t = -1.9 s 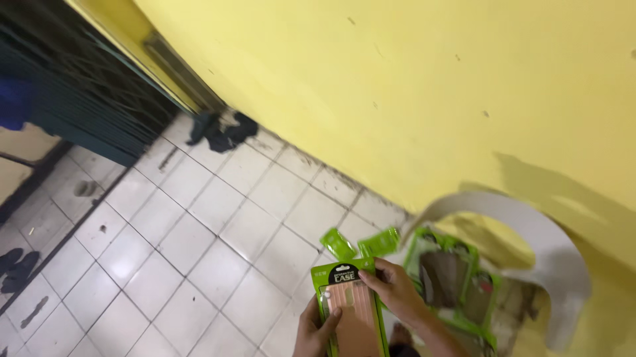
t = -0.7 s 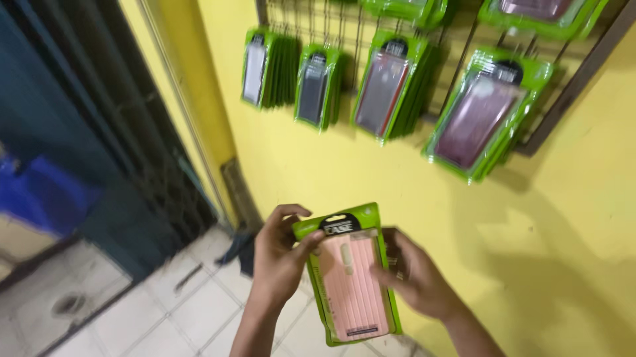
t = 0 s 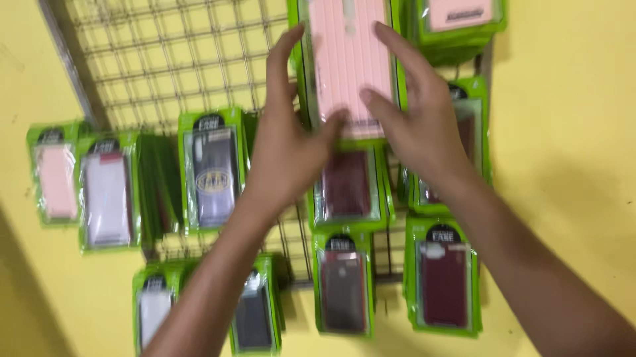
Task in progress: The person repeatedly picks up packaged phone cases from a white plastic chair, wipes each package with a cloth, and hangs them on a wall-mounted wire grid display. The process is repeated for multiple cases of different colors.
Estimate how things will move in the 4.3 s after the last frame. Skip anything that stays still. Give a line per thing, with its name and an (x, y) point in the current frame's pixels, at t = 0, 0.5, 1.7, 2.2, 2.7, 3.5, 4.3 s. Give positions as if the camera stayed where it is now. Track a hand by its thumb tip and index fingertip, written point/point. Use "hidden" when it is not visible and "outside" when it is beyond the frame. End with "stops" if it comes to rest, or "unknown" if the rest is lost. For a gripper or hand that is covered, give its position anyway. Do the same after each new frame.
pink phone case in green package: (348, 50) outside outside outside hidden hidden hidden
left hand: (345, 109)/(300, 26) outside outside (316, 46)/outside (373, 284)/(352, 238) outside outside
right hand: (365, 93)/(388, 24) outside outside (351, 19)/outside (450, 277)/(446, 253) outside outside

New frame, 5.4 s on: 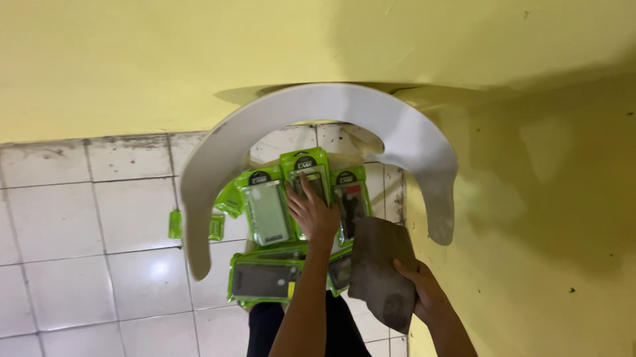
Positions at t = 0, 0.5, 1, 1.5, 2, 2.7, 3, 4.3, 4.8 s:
gray yellow-stickered case in green package: (309, 188) (306, 346) outside outside hidden outside outside outside outside
brown wiping cloth: (383, 272) outside outside hidden hidden outside outside (316, 270) (316, 270)
left hand: (332, 200)/(298, 177) outside/(295, 310) unknown
right hand: (399, 263)/(389, 257) outside/(320, 356) outside unknown

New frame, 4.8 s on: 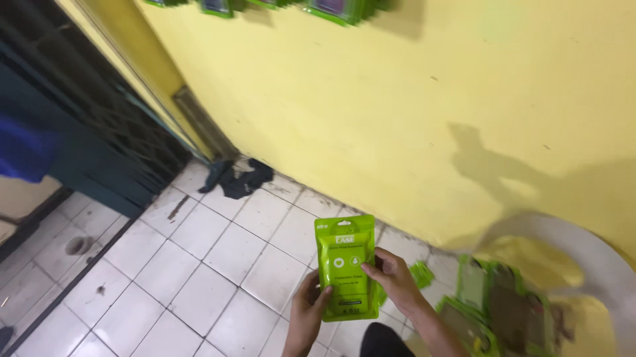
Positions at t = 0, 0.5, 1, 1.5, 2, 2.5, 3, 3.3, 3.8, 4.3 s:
gray yellow-stickered case in green package: (346, 268) (239, 203) outside hidden outside outside outside outside hidden hidden
left hand: (330, 289)/(323, 270) (243, 221)/(226, 199) outside unknown
right hand: (363, 265)/(359, 254) (250, 211)/(242, 187) (214, 8)/outside unknown

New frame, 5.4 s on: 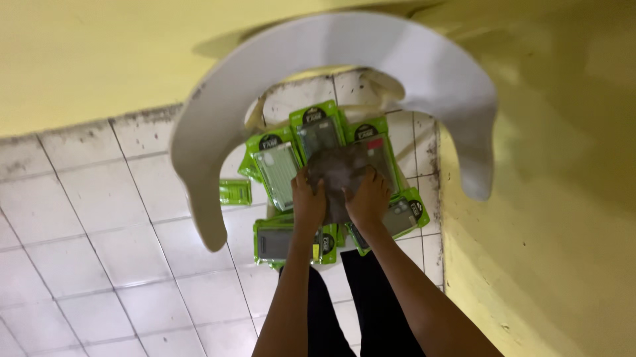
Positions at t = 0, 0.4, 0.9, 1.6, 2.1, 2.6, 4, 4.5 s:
smoky translucent case in green package: (319, 137) (319, 137) (333, 154) (331, 146) (369, 258) (243, 305) outside outside
brown wiping cloth: (339, 178) (337, 184) (438, 240) (409, 248) (441, 265) outside hidden outside
left hand: (320, 184)/(305, 169) (322, 184)/(309, 171) (352, 182)/(332, 151) (357, 163)/(326, 145) (333, 286)/(346, 246) outside unknown
right hand: (345, 190)/(368, 169) (349, 192)/(360, 184) (474, 233)/(457, 228) (436, 240)/(422, 237) (426, 280)/(438, 240) outside unknown

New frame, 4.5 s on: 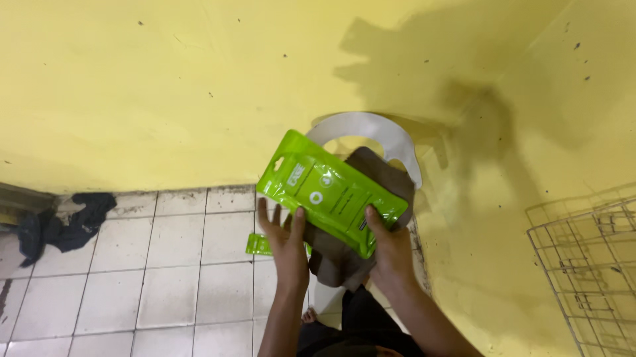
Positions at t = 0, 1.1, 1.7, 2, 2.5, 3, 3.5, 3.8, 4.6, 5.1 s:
smoky translucent case in green package: (333, 193) (304, 201) (313, 212) (311, 243) (263, 298) (129, 331) outside outside outside hidden
brown wiping cloth: (360, 228) (374, 218) (358, 191) (333, 207) stops
left hand: (294, 210)/(272, 193) (298, 196)/(294, 192) (313, 211)/(308, 209) (303, 222)/(308, 214) (253, 317)/(259, 297) (130, 345)/(133, 325) outside outside outside unknown
right hand: (360, 217)/(361, 205) (378, 225)/(370, 217) (355, 206)/(356, 203) (344, 209)/(336, 210) (264, 277)/(257, 269) (118, 294)/(106, 292) outside outside outside unknown

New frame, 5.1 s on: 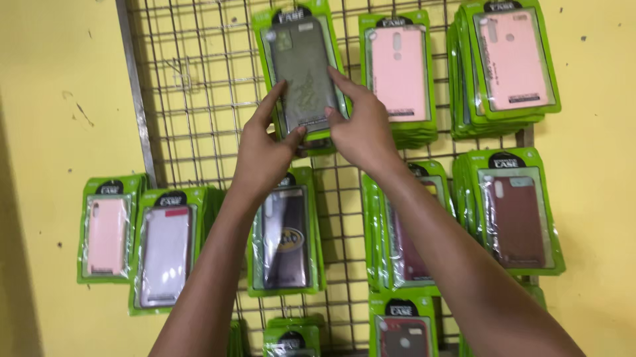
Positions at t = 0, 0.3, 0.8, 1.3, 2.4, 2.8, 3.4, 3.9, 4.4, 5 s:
smoky translucent case in green package: (302, 71) (309, 75) (313, 91) (319, 98) hidden hidden hidden hidden hidden hidden
left hand: (306, 126)/(285, 74) (304, 116)/(293, 78) (312, 137)/(301, 97) (317, 138)/(311, 116) outside outside outside outside outside outside
right hand: (327, 110)/(330, 62) (330, 102)/(335, 67) (335, 123)/(342, 90) (341, 151)/(353, 109) outside outside outside outside outside outside

